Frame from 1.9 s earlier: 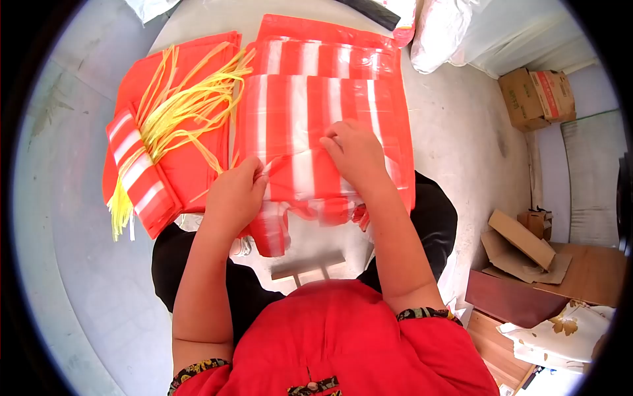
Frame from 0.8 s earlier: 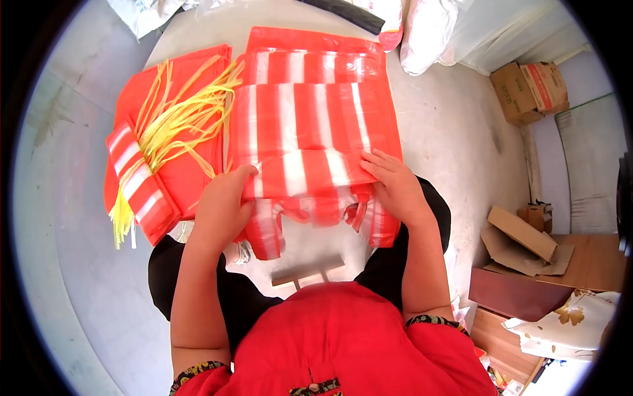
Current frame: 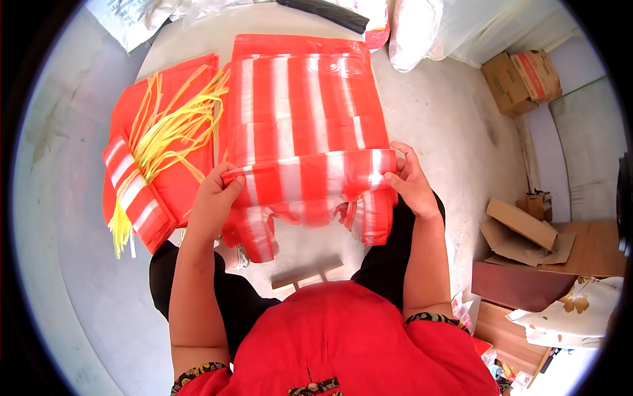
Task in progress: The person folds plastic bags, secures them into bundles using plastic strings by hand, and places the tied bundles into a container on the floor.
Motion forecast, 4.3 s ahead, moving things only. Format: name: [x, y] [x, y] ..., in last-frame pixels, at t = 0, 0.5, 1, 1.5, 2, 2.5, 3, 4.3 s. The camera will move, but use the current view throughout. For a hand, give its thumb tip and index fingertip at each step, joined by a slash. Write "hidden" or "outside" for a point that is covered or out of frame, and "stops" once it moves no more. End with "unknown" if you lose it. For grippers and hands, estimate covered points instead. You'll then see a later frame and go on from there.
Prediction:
red and white striped plastic bag bundle: [311, 175] [314, 175] [314, 172] [315, 170] [311, 170] [313, 168] [317, 173] [317, 153]
left hand: [242, 178]/[241, 178] [244, 170]/[237, 166] [246, 165]/[233, 166] [277, 192]/[273, 164] [263, 200]/[270, 162] [249, 199]/[266, 161] [244, 192]/[251, 172] [272, 162]/[279, 142]
right hand: [384, 173]/[385, 149] [384, 164]/[376, 157] [380, 163]/[374, 150] [368, 175]/[378, 144] [353, 193]/[349, 153] [371, 188]/[356, 152] [382, 169]/[377, 154] [369, 167]/[373, 160]

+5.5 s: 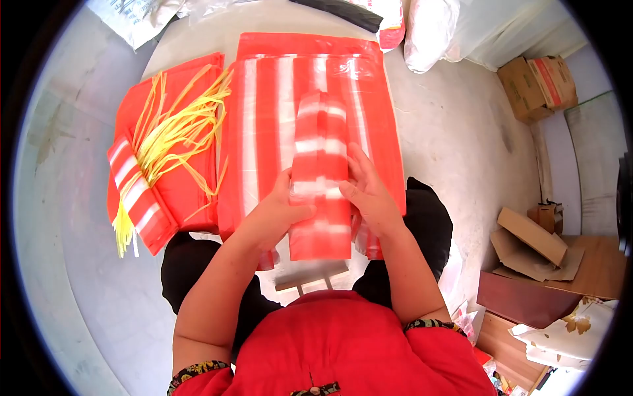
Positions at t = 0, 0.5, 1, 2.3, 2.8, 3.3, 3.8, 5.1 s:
red and white striped plastic bag bundle: [320, 176] [323, 178] [323, 177] [335, 177] [422, 158] [338, 181] [336, 180] [342, 180]
yellow plastic string: [197, 175] [197, 175] [181, 170] [207, 175] [280, 176] [235, 209] [286, 222] [394, 196]
left hand: [314, 207]/[303, 171] [320, 217]/[312, 161] [223, 179]/[214, 172] [254, 172]/[252, 169] [278, 167]/[277, 152] [322, 191]/[318, 191] [311, 179]/[326, 170] [327, 193]/[313, 162]
right hand: [340, 180]/[349, 147] [324, 195]/[321, 167] [328, 194]/[324, 172] [335, 186]/[353, 140] [425, 177]/[441, 138] [346, 214]/[371, 141] [336, 188]/[356, 138] [399, 207]/[400, 208]

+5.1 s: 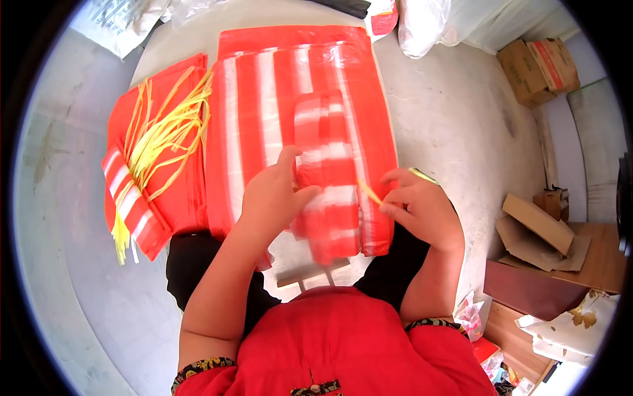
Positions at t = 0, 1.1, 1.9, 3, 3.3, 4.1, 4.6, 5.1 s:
yellow plastic string: [374, 196] [316, 180] [378, 164] [327, 176] [329, 167] [331, 178] stops
left hand: [312, 191]/[296, 159] [324, 173]/[325, 174] [302, 179]/[305, 171] [322, 187]/[326, 171] [318, 181]/[315, 174] [317, 182]/[318, 175] [301, 174]/[292, 175] [302, 173]/[293, 176]
right hand: [390, 203]/[391, 204] [366, 184]/[368, 163] [404, 142]/[398, 140] [323, 188]/[318, 183] [329, 179]/[326, 176] [338, 185]/[332, 180] [354, 171]/[350, 159] [348, 171]/[342, 175]

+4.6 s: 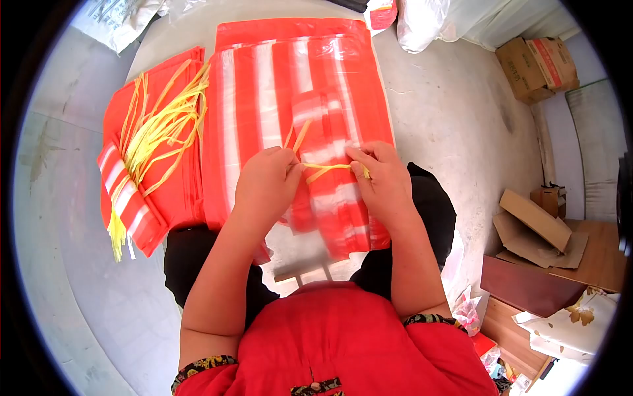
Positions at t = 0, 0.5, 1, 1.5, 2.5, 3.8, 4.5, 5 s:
yellow plastic string: [327, 167] [329, 170] [317, 170] [340, 165] [331, 165] [329, 176] [328, 187] [329, 184]
left hand: [299, 166]/[291, 167] [300, 165]/[291, 168] [313, 178]/[306, 175] [316, 173]/[322, 153] [324, 185]/[320, 178] [307, 162]/[300, 165] [319, 185]/[318, 169] [319, 184]/[318, 175]
right hand: [354, 164]/[350, 151] [348, 164]/[341, 168] [324, 179]/[333, 178] [325, 171]/[324, 170] [331, 177]/[323, 162] [349, 186]/[342, 186] [330, 169]/[327, 154] [330, 163]/[328, 156]

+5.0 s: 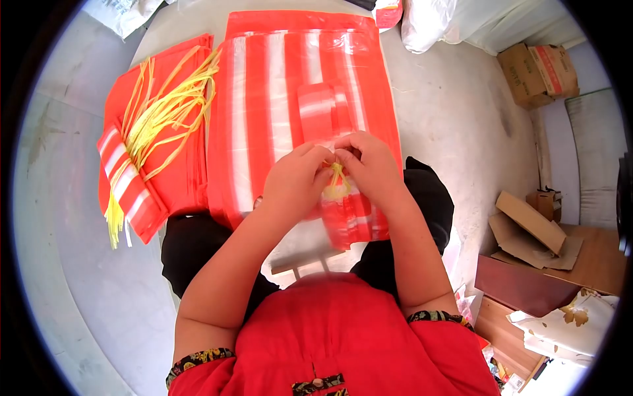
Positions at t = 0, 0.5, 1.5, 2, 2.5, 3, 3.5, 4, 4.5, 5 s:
red and white striped plastic bag bundle: [334, 166] [332, 167] [334, 169] [295, 182] [313, 167] [309, 165] [312, 163] [312, 165] [314, 168] [305, 158]
yellow plastic string: [337, 171] [336, 167] [333, 166] [302, 167] [311, 165] [311, 154] [311, 148] [309, 149] [308, 154] [304, 142]
left hand: [328, 171]/[327, 162] [317, 161]/[318, 156] [312, 167]/[311, 155] [283, 155]/[306, 155] [302, 175]/[302, 157] [308, 188]/[298, 154] [311, 191]/[302, 156] [313, 193]/[301, 156] [317, 196]/[301, 155] [307, 182]/[289, 148]
right hand: [339, 151]/[336, 144] [334, 189]/[343, 182] [352, 181]/[365, 147] [343, 170]/[344, 130] [337, 162]/[354, 131] [323, 168]/[337, 139] [322, 146]/[325, 121] [333, 135]/[321, 131] [326, 142]/[322, 126] [325, 175]/[353, 130]

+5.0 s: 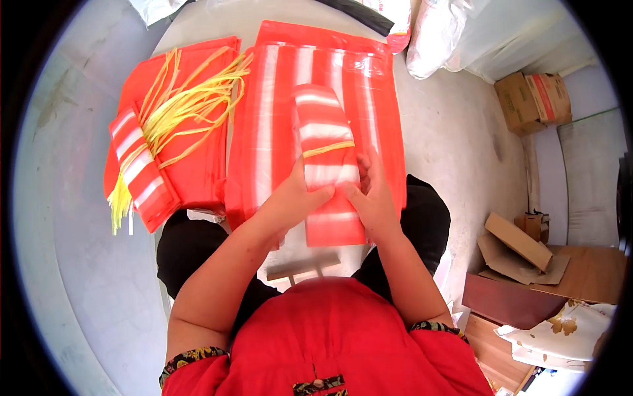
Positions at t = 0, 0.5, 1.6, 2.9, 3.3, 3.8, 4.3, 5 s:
red and white striped plastic bag bundle: [328, 163] [335, 171] [338, 172] [400, 203] [496, 249] [402, 265] [407, 268] [401, 265]
yellow plastic string: [328, 148] [335, 157] [338, 159] [399, 184] [502, 237] [402, 262] [407, 268] [395, 265]
left hand: [332, 183]/[313, 153] [313, 160]/[310, 152] [327, 170]/[319, 150] [324, 175]/[324, 144] [315, 170]/[323, 143] stops
right hand: [345, 180]/[371, 143] [345, 191]/[362, 154] [359, 167]/[378, 142] [416, 226]/[415, 190] [494, 267]/[502, 249] [395, 282]/[400, 270] [401, 288]/[406, 276] [398, 265]/[402, 253]

